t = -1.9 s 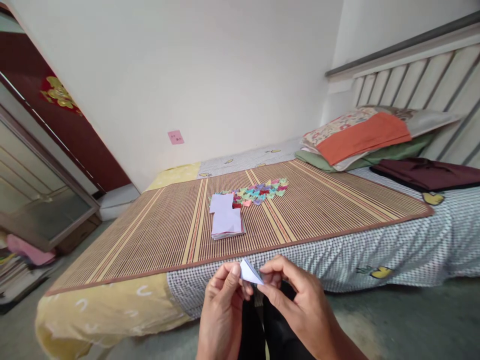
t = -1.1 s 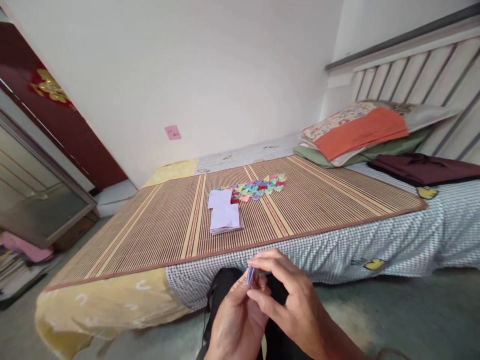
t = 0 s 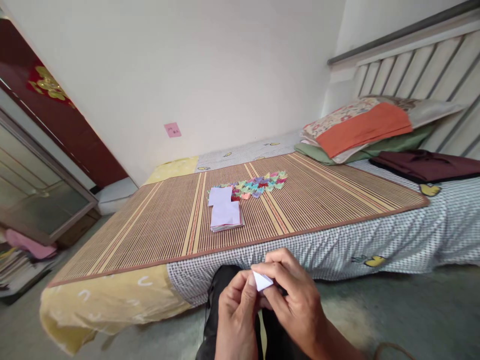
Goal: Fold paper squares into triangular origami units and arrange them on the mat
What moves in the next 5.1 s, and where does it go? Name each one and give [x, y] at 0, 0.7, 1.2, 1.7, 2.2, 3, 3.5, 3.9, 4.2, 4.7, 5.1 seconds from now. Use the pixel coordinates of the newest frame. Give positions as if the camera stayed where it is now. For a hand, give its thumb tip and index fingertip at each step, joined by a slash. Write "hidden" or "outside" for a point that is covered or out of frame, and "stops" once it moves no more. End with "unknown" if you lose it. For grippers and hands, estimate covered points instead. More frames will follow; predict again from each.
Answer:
lavender folded origami paper: [261, 281] [252, 278] [252, 275] [257, 276] [257, 283] [251, 274] [244, 273] [245, 276] [245, 273] [252, 285] [236, 236]
left hand: [258, 274]/[267, 287] [252, 270]/[253, 272] [265, 277]/[261, 277] [268, 278]/[262, 288] [261, 271]/[261, 289] [255, 270]/[257, 289] [242, 263]/[237, 280] [243, 265]/[242, 283] [242, 264]/[240, 280] [255, 270]/[248, 290] [238, 222]/[234, 237]
right hand: [267, 272]/[253, 272] [261, 268]/[261, 278] [263, 271]/[264, 283] [257, 259]/[260, 274] [247, 264]/[256, 277] [253, 268]/[265, 289] [244, 279]/[258, 296] [247, 277]/[252, 297] [248, 278]/[258, 299] [252, 279]/[263, 297] [234, 226]/[238, 243]

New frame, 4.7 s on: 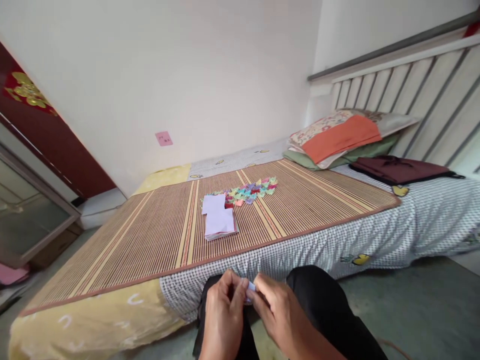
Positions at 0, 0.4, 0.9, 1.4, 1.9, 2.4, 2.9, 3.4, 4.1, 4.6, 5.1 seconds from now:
lavender folded origami paper: [249, 292] [231, 243] [218, 195] [223, 197] stops
left hand: [251, 276]/[245, 298] [233, 230]/[229, 245] [221, 194]/[219, 201] [225, 197]/[222, 206] [221, 196]/[221, 204] [220, 198]/[220, 197] [220, 198]/[220, 198] [219, 197]/[219, 199] [219, 197]/[219, 198] [221, 196]/[218, 199] [220, 197]/[220, 204]
right hand: [248, 286]/[260, 303] [229, 234]/[233, 251] [220, 192]/[223, 202] [223, 194]/[226, 202] [225, 193]/[226, 198] stops

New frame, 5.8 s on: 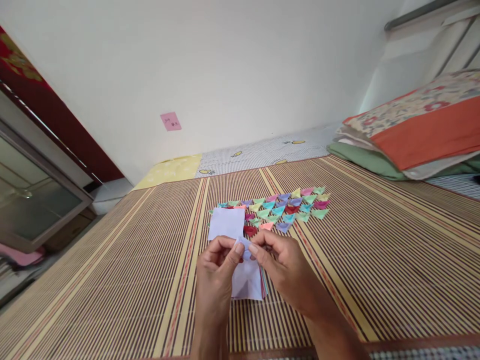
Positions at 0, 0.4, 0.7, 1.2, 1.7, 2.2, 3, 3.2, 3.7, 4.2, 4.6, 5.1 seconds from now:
lavender folded origami paper: [245, 249] [256, 257] [245, 242] [254, 243] [247, 240] [246, 236] [243, 240] stops
left hand: [243, 245]/[241, 252] [261, 255]/[254, 263] [243, 243]/[240, 252] [256, 245]/[249, 245] [242, 244]/[239, 242] [242, 243]/[239, 239] [241, 242]/[236, 244] [240, 242]/[236, 244] [245, 241]/[240, 240] [240, 244]/[239, 257] [239, 243]/[239, 255] [234, 241]/[237, 252]
right hand: [249, 245]/[252, 261] [257, 246]/[262, 258] [250, 249]/[256, 255] [259, 240]/[259, 251] [256, 241]/[246, 242] [256, 238]/[249, 241] [251, 239]/[253, 244] [251, 239]/[251, 244] [250, 240]/[253, 242] [249, 240]/[251, 258] [248, 241]/[250, 258] [248, 241]/[247, 257]

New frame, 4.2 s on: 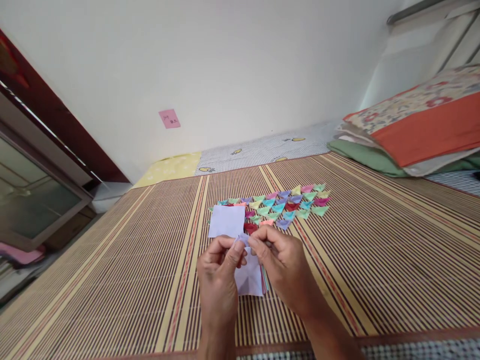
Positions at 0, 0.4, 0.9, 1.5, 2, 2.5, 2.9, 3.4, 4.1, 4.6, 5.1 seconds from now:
lavender folded origami paper: [245, 240] [243, 239] [243, 237] [240, 245] [249, 249] [251, 248] [250, 247] [247, 243] [253, 244] [257, 249] [260, 253]
left hand: [242, 241]/[241, 254] [241, 240]/[241, 251] [236, 237]/[239, 249] [241, 238]/[239, 238] [249, 241]/[255, 247] [252, 240]/[249, 244] [252, 246]/[250, 245] [246, 245]/[251, 246] [250, 242]/[254, 240] [252, 244]/[264, 244] [258, 246]/[269, 245]
right hand: [251, 237]/[253, 255] [249, 238]/[251, 255] [250, 237]/[249, 253] [251, 240]/[246, 251] [254, 239]/[249, 248] [257, 234]/[256, 247] [261, 233]/[260, 246] [257, 237]/[255, 244] [265, 234]/[260, 241] [267, 239]/[257, 246] [268, 238]/[262, 250]

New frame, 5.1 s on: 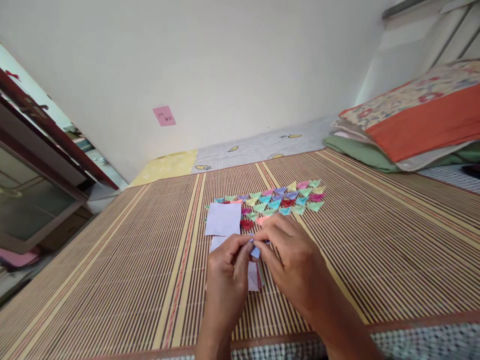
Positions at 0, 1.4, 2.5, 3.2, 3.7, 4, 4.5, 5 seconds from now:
lavender folded origami paper: [254, 249] [247, 244] [252, 246] [253, 241] [254, 239] [254, 238] [253, 239] [250, 241]
left hand: [253, 243]/[263, 241] [243, 239]/[242, 243] [248, 244]/[254, 247] [248, 242]/[256, 244] [250, 241]/[258, 248] [252, 241]/[261, 246] [245, 240]/[254, 242] [244, 239]/[250, 242]

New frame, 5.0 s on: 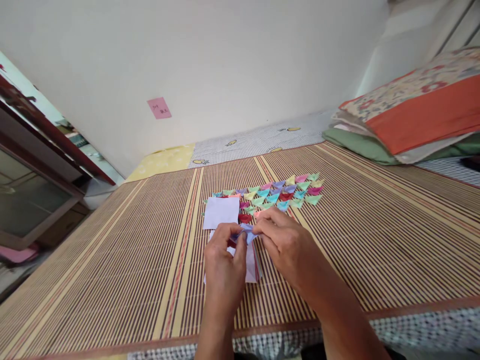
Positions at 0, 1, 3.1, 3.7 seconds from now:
lavender folded origami paper: [247, 234] [243, 230] hidden [327, 187]
left hand: [242, 233]/[247, 235] [223, 221]/[229, 220] [230, 221]/[231, 223] [230, 220]/[231, 223]

